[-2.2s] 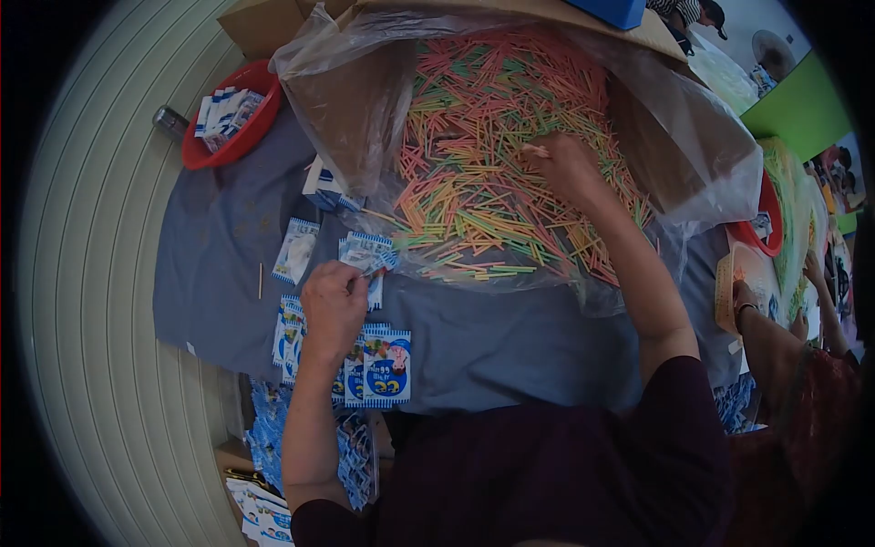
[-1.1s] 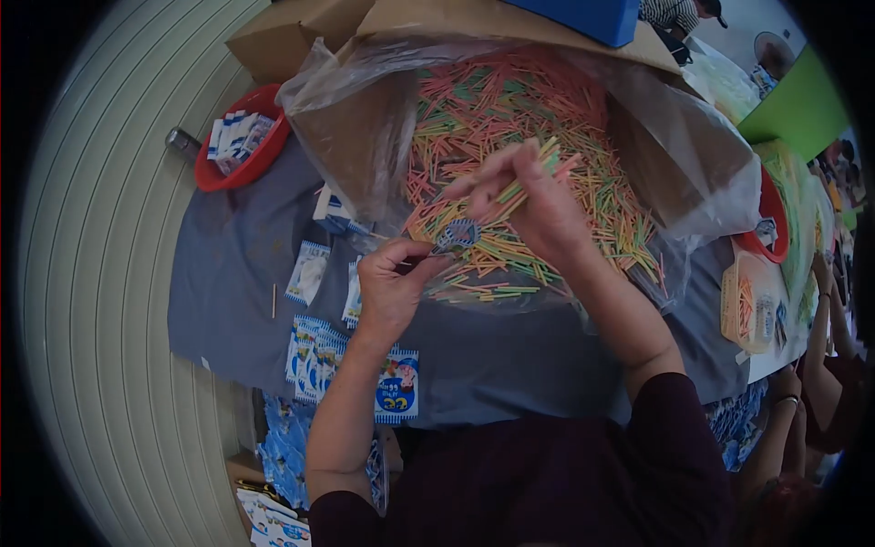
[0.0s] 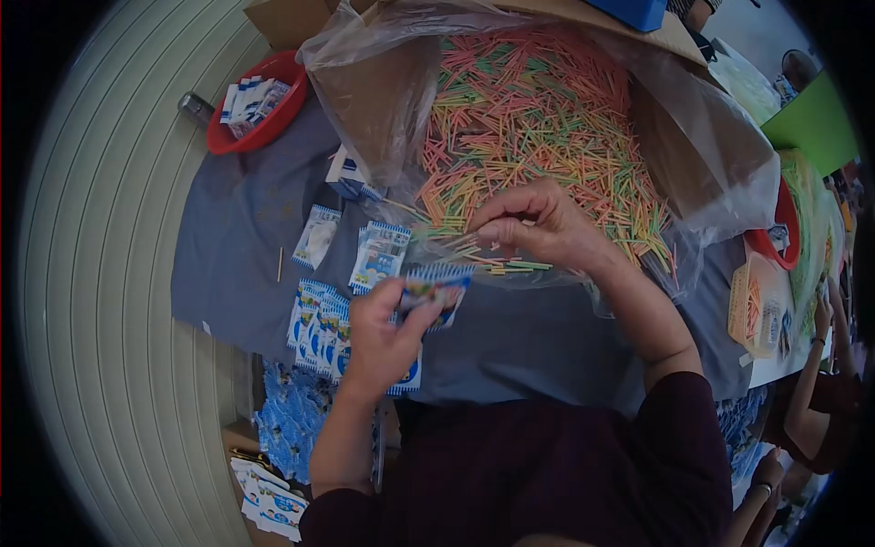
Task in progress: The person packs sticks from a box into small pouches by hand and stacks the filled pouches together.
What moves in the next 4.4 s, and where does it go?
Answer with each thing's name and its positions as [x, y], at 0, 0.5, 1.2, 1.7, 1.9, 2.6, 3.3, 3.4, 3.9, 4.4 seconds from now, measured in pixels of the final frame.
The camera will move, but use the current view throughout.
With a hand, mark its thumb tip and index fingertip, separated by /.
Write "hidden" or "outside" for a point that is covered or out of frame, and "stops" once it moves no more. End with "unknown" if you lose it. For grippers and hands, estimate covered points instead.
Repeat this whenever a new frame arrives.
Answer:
blue and white pouch: [435, 294] [409, 358] [409, 358] [409, 358] [409, 358] [409, 358] [409, 358] [409, 358] [409, 358] hidden
blue and white pouch: [381, 256] [381, 256] [389, 247] [386, 249] [404, 240] [495, 206] [508, 190] [511, 190] [489, 203] [417, 361]
bunch of colored sticks: hidden hidden [571, 148] [558, 150] [544, 164] [579, 151] [530, 151] hidden hidden hidden
left hand: [438, 304]/[438, 289] [394, 307]/[374, 280] [387, 264]/[386, 258] [373, 268]/[372, 264] [396, 256]/[389, 251] [488, 226]/[480, 220] [518, 205]/[520, 186] [520, 196]/[524, 173] [478, 201]/[488, 195] [423, 375]/[418, 347]
right hand: [484, 239]/[478, 233] [498, 231]/[493, 211] [524, 154]/[524, 151] [529, 139]/[518, 161] [529, 162]/[535, 164] [569, 125]/[515, 151] [500, 162]/[475, 160] [515, 125]/[486, 100] [504, 198]/[488, 173] [481, 321]/[467, 300]

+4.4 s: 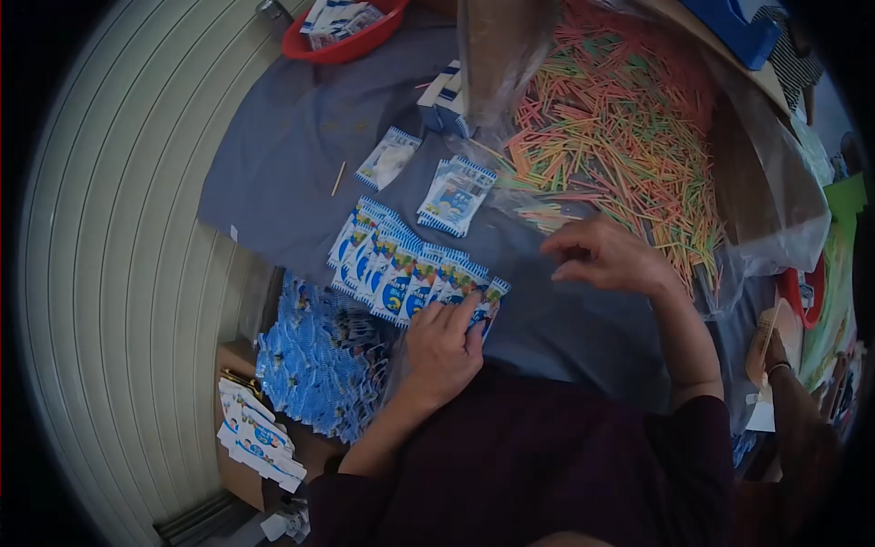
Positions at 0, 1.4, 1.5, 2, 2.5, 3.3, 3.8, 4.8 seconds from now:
bunch of filled blue pouches: [407, 273] [399, 275] [397, 275] [398, 273] [395, 273] [387, 284] [373, 272] [446, 291]
left hand: [479, 324]/[485, 291] [370, 240]/[353, 225] [370, 239]/[355, 225] [366, 241]/[358, 229] [375, 239]/[370, 242] [398, 303]/[370, 269] [385, 311]/[299, 276] [442, 332]/[430, 255]
right hand: [559, 278]/[548, 254] [456, 319]/[467, 306] [453, 318]/[465, 304] [448, 315]/[461, 301] [445, 314]/[459, 299] [426, 304]/[420, 270] [418, 304]/[386, 222] [477, 314]/[444, 237]

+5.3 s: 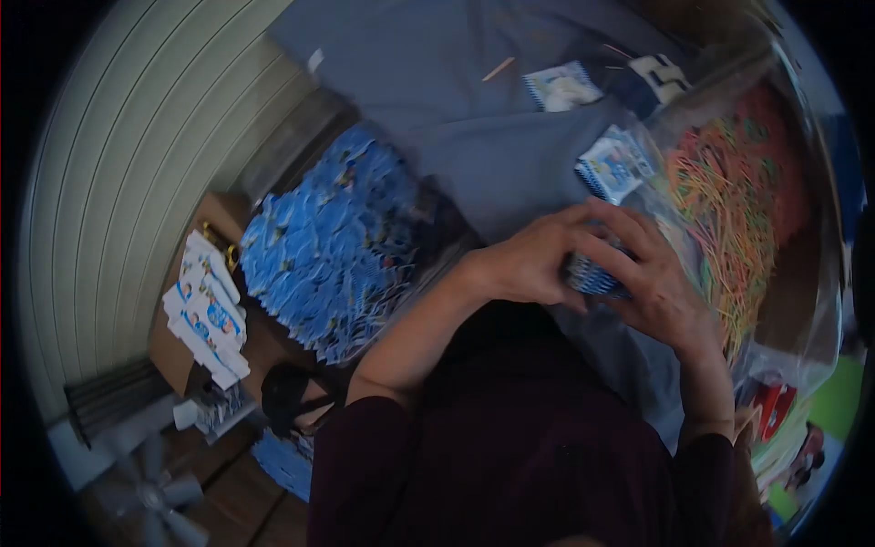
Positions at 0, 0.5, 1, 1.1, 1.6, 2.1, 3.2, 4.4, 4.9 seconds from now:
bunch of filled blue pouches: [596, 267] [577, 266] [559, 247] [518, 260] [431, 264] [434, 271] [415, 254] [398, 272] [389, 271]
left hand: [584, 314]/[627, 248] [588, 303]/[561, 191] [437, 286]/[430, 269] [434, 282]/[427, 265] [428, 274]/[426, 267] [421, 265]/[425, 258] [451, 287]/[431, 261] [427, 334]/[402, 300] [415, 306]/[380, 276]
right hand: [611, 294]/[577, 239] [602, 286]/[576, 253] [569, 259]/[549, 217] [530, 271]/[505, 226] [423, 268]/[398, 247] [434, 275]/[409, 264] [422, 250]/[401, 246] [415, 269]/[403, 275] [409, 273]/[386, 281]

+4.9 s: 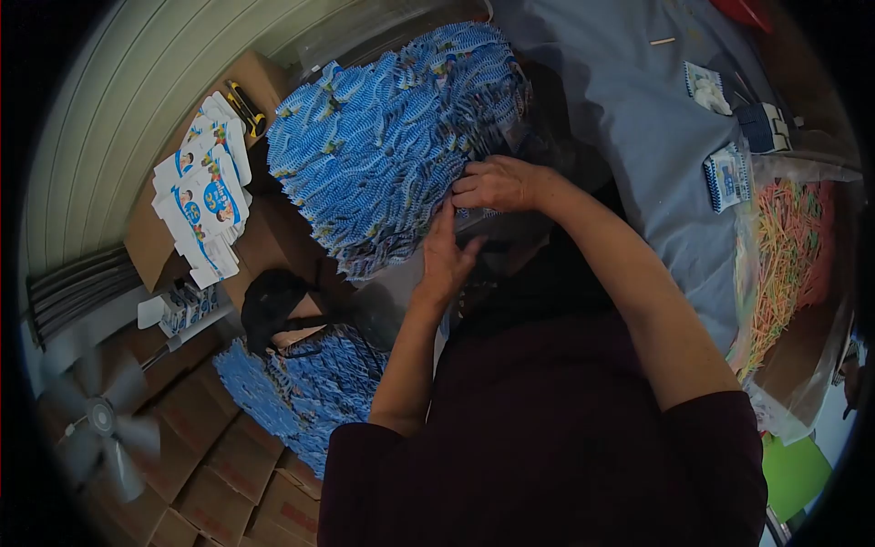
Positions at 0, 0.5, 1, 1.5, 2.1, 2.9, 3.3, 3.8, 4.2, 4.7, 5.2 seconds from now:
left hand: [478, 237]/[451, 191] [478, 210]/[455, 189] [470, 229]/[462, 209] [503, 234]/[527, 218] [517, 236]/[534, 214] [507, 246]/[535, 226] [478, 240]/[500, 212] [498, 266]/[519, 231] [484, 200]/[490, 159] [487, 206]/[490, 168] [503, 220]/[501, 166]
right hand: [482, 198]/[454, 198] [486, 206]/[466, 202] [493, 207]/[452, 191] [466, 203]/[446, 183] [466, 195]/[453, 186] [507, 183]/[497, 159] [503, 181]/[494, 161] [510, 200]/[498, 168] [497, 188]/[487, 161] [499, 187]/[486, 167] [530, 195]/[527, 174]

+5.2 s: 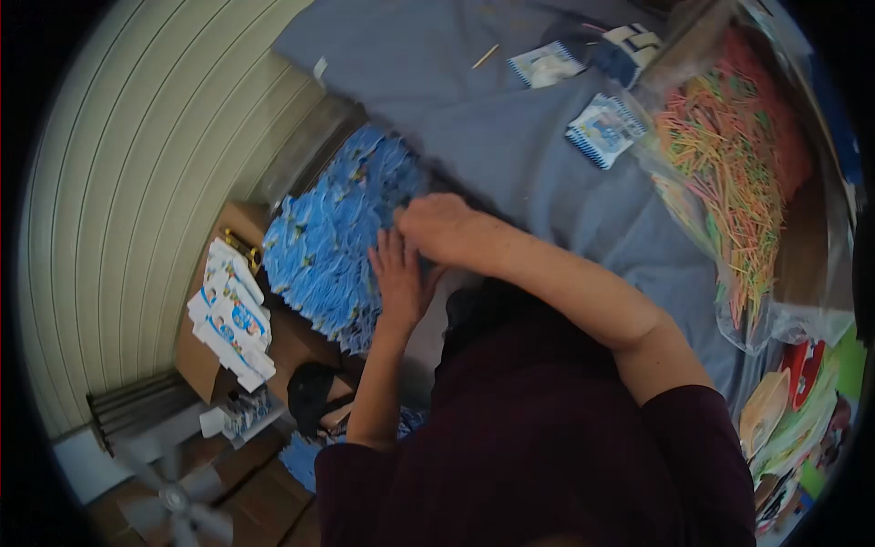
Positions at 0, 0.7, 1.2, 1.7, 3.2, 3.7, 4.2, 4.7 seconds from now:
blue and white pouch: [607, 130] [607, 130] [607, 130] [614, 131] [699, 172] [722, 187] hidden hidden
bunch of colored sticks: hidden hidden hidden hidden [799, 212] [769, 189] hidden hidden
left hand: [438, 269]/[411, 232] [559, 74]/[556, 67] [610, 88]/[606, 71] [611, 163]/[615, 148] [685, 178]/[688, 163] [712, 202]/[717, 188] [719, 211]/[723, 198] [672, 231]/[676, 221]
right hand: [420, 247]/[414, 233] [649, 300]/[645, 288] [755, 204]/[757, 197] [701, 89]/[701, 82] [811, 190]/[787, 157] [771, 171]/[728, 159] [752, 212]/[718, 153] [689, 197]/[654, 164]

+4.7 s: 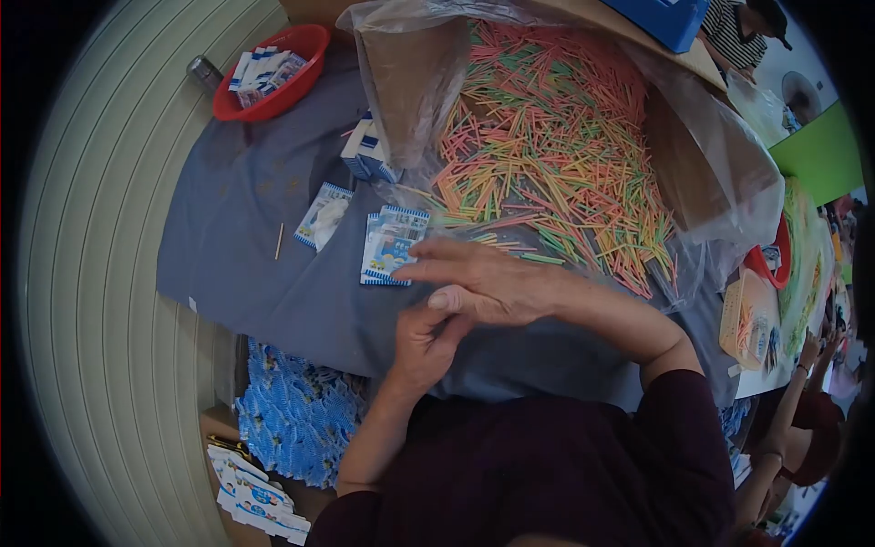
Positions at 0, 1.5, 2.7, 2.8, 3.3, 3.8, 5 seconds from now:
blue and white pouch: [398, 243] [416, 244] [527, 230] [529, 223] [569, 167] [556, 188] [447, 324]
bunch of colored sticks: hidden [627, 141] [574, 195] [574, 192] [587, 139] hidden hidden
left hand: [467, 317]/[467, 305] [414, 275]/[412, 268] [518, 246]/[515, 231] [522, 240]/[519, 226] [555, 176]/[557, 165] [537, 202]/[538, 187] [433, 330]/[439, 311]
right hand: [433, 306]/[407, 281] [602, 126]/[583, 122] [546, 184]/[502, 198] [543, 182]/[504, 196] [615, 123]/[574, 87] [594, 154]/[548, 138] [484, 333]/[469, 326]

